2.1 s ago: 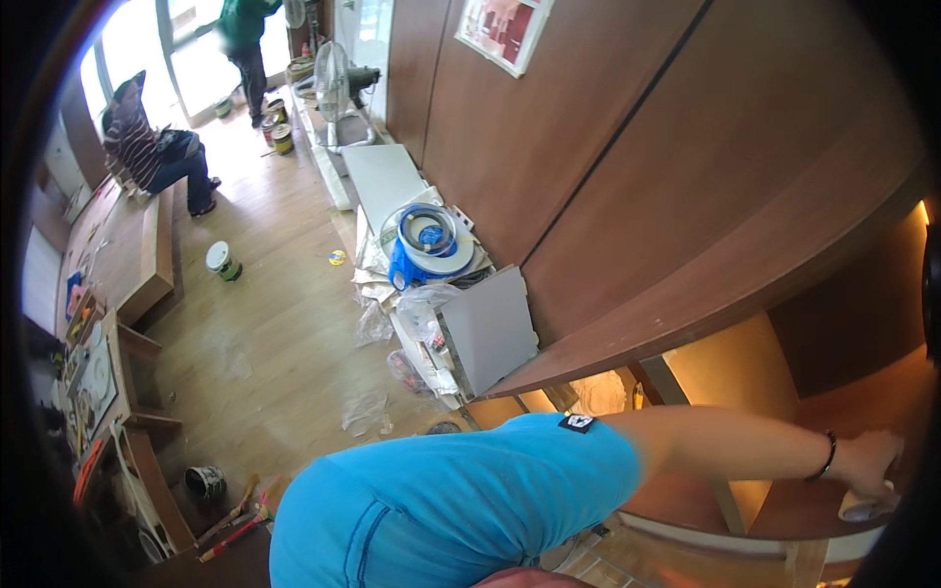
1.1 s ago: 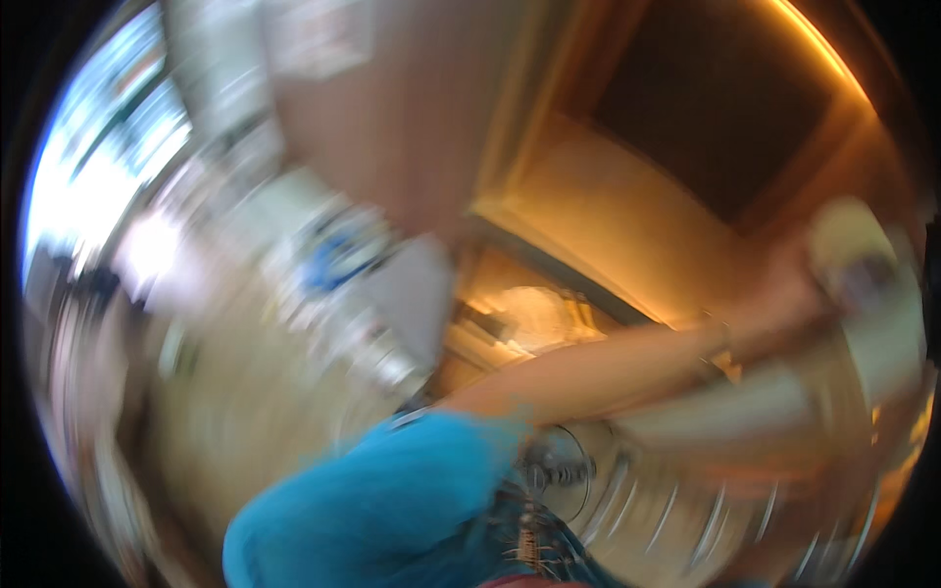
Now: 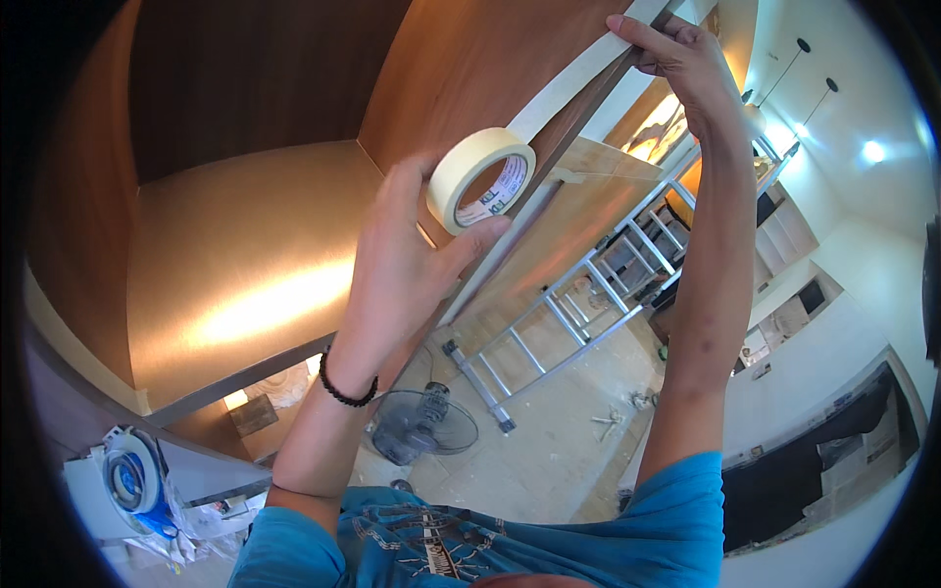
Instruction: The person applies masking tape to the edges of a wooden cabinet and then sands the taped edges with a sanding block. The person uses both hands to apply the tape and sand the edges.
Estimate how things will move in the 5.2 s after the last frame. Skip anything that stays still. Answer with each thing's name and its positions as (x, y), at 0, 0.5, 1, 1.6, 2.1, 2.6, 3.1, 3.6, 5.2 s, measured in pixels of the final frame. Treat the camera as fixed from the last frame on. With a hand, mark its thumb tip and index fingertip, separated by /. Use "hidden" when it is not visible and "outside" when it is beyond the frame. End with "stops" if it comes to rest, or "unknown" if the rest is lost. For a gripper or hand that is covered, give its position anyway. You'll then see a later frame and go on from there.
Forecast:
roll of cream masking tape: (481, 182) (490, 180) (489, 180) (497, 176) (495, 176) (493, 175) (493, 174) (489, 172) (411, 246)
left hand: (484, 203)/(450, 168) (565, 94)/(529, 139) (570, 112)/(537, 136) (567, 120)/(546, 129) (571, 123)/(544, 132) (569, 123)/(542, 131) (569, 122)/(542, 125) (571, 119)/(555, 125) (419, 243)/(398, 184)
right hand: (613, 20)/(624, 32) (620, 23)/(630, 37) (619, 21)/(629, 35) (618, 19)/(627, 31) (620, 21)/(630, 33) (619, 20)/(629, 32) (614, 10)/(631, 25) (604, 25)/(616, 24) (541, 67)/(553, 30)

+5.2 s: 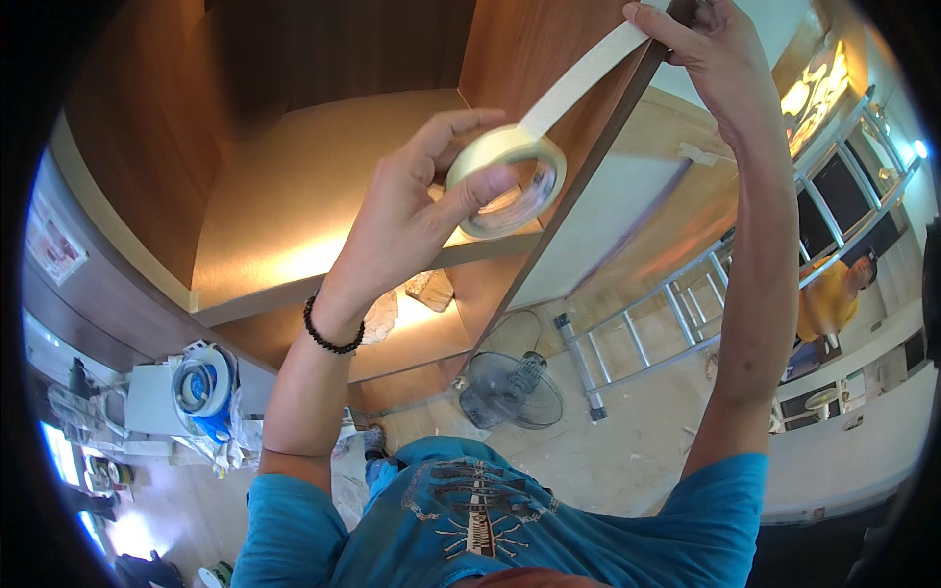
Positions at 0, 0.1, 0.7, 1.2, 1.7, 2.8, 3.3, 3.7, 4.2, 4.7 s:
roll of cream masking tape: (506, 182) (499, 192) (531, 209) (551, 208) (561, 206) (544, 202) (543, 202) (544, 202) (512, 187) (501, 179)
left hand: (512, 177)/(498, 122) (514, 201)/(498, 152) (594, 137)/(574, 139) (608, 125)/(597, 152) (621, 130)/(604, 162) (600, 119)/(596, 142) (600, 118)/(594, 144) (621, 126)/(594, 163) (590, 126)/(576, 144) (563, 118)/(552, 138)
right hand: (634, 8)/outside (629, 3)/outside (645, 16)/(667, 6) (666, 16)/outside (661, 16)/outside (670, 17)/outside (622, 73)/(654, 46) (605, 105)/(634, 84) (602, 89)/(631, 75) outside

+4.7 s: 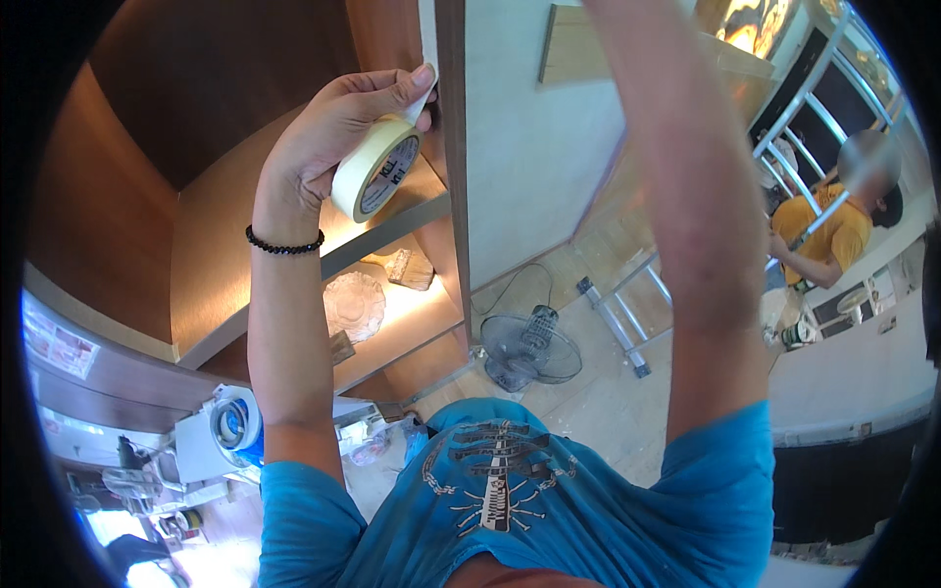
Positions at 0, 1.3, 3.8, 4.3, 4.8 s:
roll of cream masking tape: (376, 169) (374, 158) (270, 247) (277, 199) (270, 217)
left hand: (414, 84)/(418, 107) (374, 121)/(363, 111) (242, 241)/(228, 208) (273, 217)/(264, 197) (260, 230)/(258, 203)
right hand: outside (396, 54)/(424, 58) unknown

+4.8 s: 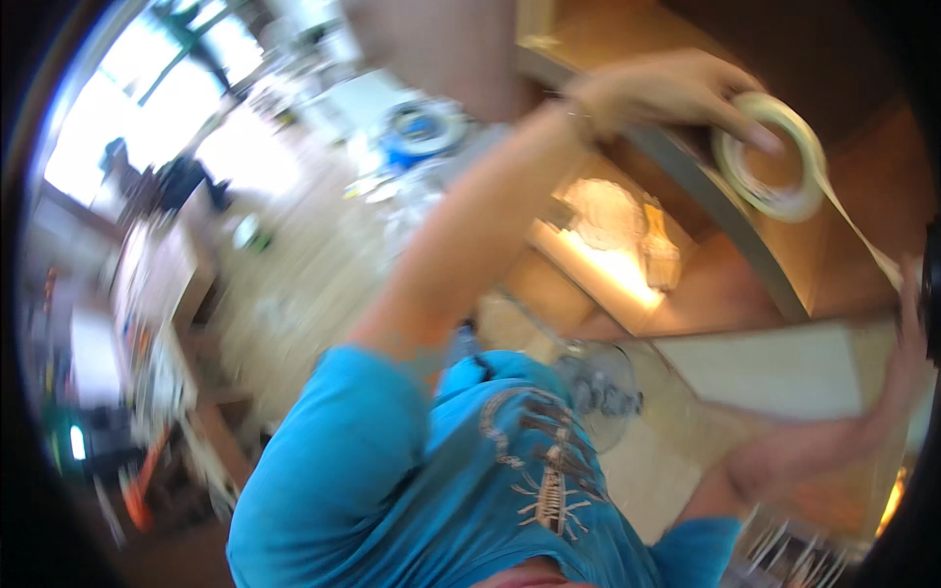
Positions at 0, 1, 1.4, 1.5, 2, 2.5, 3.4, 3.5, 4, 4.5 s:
roll of cream masking tape: (769, 157) (746, 140) (759, 156) (758, 158) (769, 151) (767, 114) (773, 108) (779, 114) (710, 73) (658, 51)
left hand: (771, 157)/(764, 133) (756, 100)/(764, 59) (821, 148)/(807, 138) (808, 170)/(794, 158) (789, 174)/(800, 151) (794, 160)/(817, 131) (821, 137)/(820, 127) (830, 143)/(828, 130) (814, 108)/(807, 117) (720, 102)/(748, 66)
right hand: (901, 263)/(906, 305) (894, 245)/(891, 287) (899, 247)/(893, 282) (895, 250)/(889, 285) (854, 213)/(876, 197) (819, 175)/(820, 170) (846, 181)/(847, 167) (847, 185)/(849, 169) (843, 159)/(845, 147) (848, 163)/(845, 153)

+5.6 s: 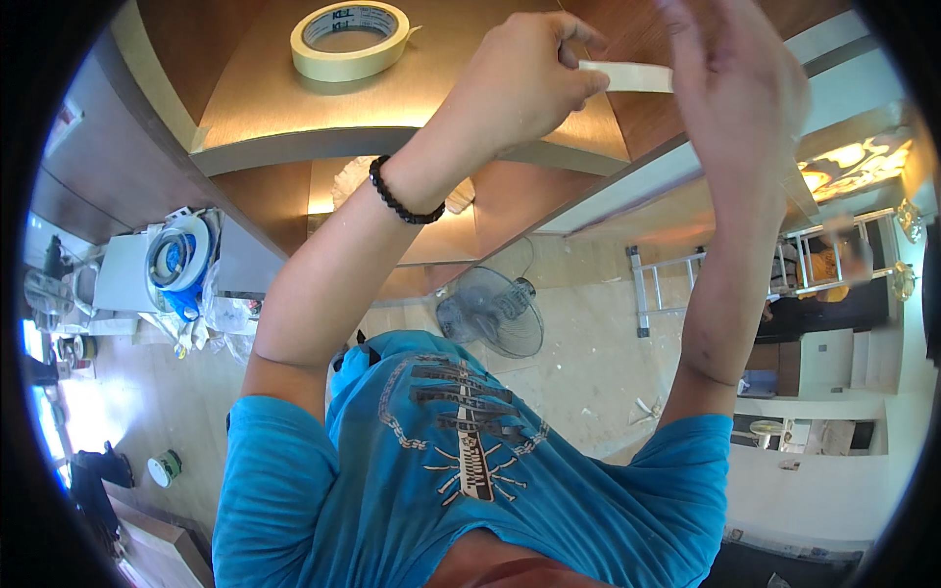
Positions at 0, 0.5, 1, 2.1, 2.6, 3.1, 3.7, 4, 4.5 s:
left hand: (606, 73)/(591, 66) (605, 108)/(585, 106) (680, 113)/(644, 96) (687, 121)/(657, 129) (687, 130)/(657, 129) (687, 128)/(659, 130) (687, 130)/(656, 128) (686, 132)/(655, 131) (698, 142)/(661, 145)
right hand: outside (731, 46)/(822, 71) (724, 61)/(751, 63) (725, 69)/(752, 62) (730, 72)/(755, 65) (731, 70)/(756, 63) (726, 72)/(754, 64) (702, 95)/(745, 82) (709, 118)/(747, 102)

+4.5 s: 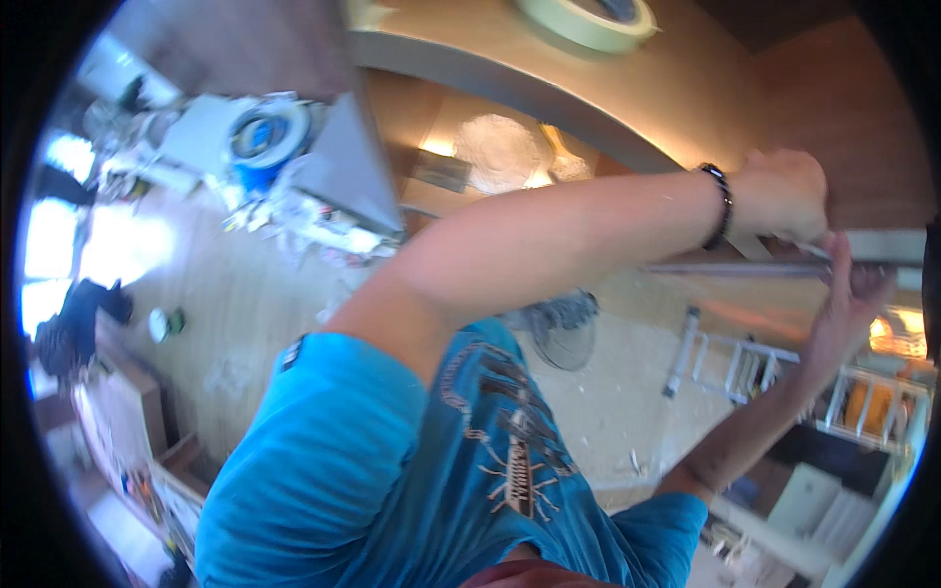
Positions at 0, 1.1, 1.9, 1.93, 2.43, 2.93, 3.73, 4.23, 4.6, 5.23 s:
left hand: (828, 256)/(796, 241) (795, 227)/(777, 206) (801, 235)/(786, 211) (801, 236)/(785, 212) (797, 234)/(782, 209) (790, 232)/(773, 191) (467, 295)/(483, 278) (370, 259)/(369, 256) (321, 264)/(326, 263) (318, 272)/(317, 274)
right hand: (843, 238)/(873, 236) (825, 217)/(865, 214) (830, 226)/(872, 220) (830, 225)/(873, 219) (830, 226)/(871, 222) (811, 229)/(852, 216) (796, 238)/(814, 232) (778, 252)/(788, 251) (786, 236)/(802, 240) (767, 288)/(799, 255)

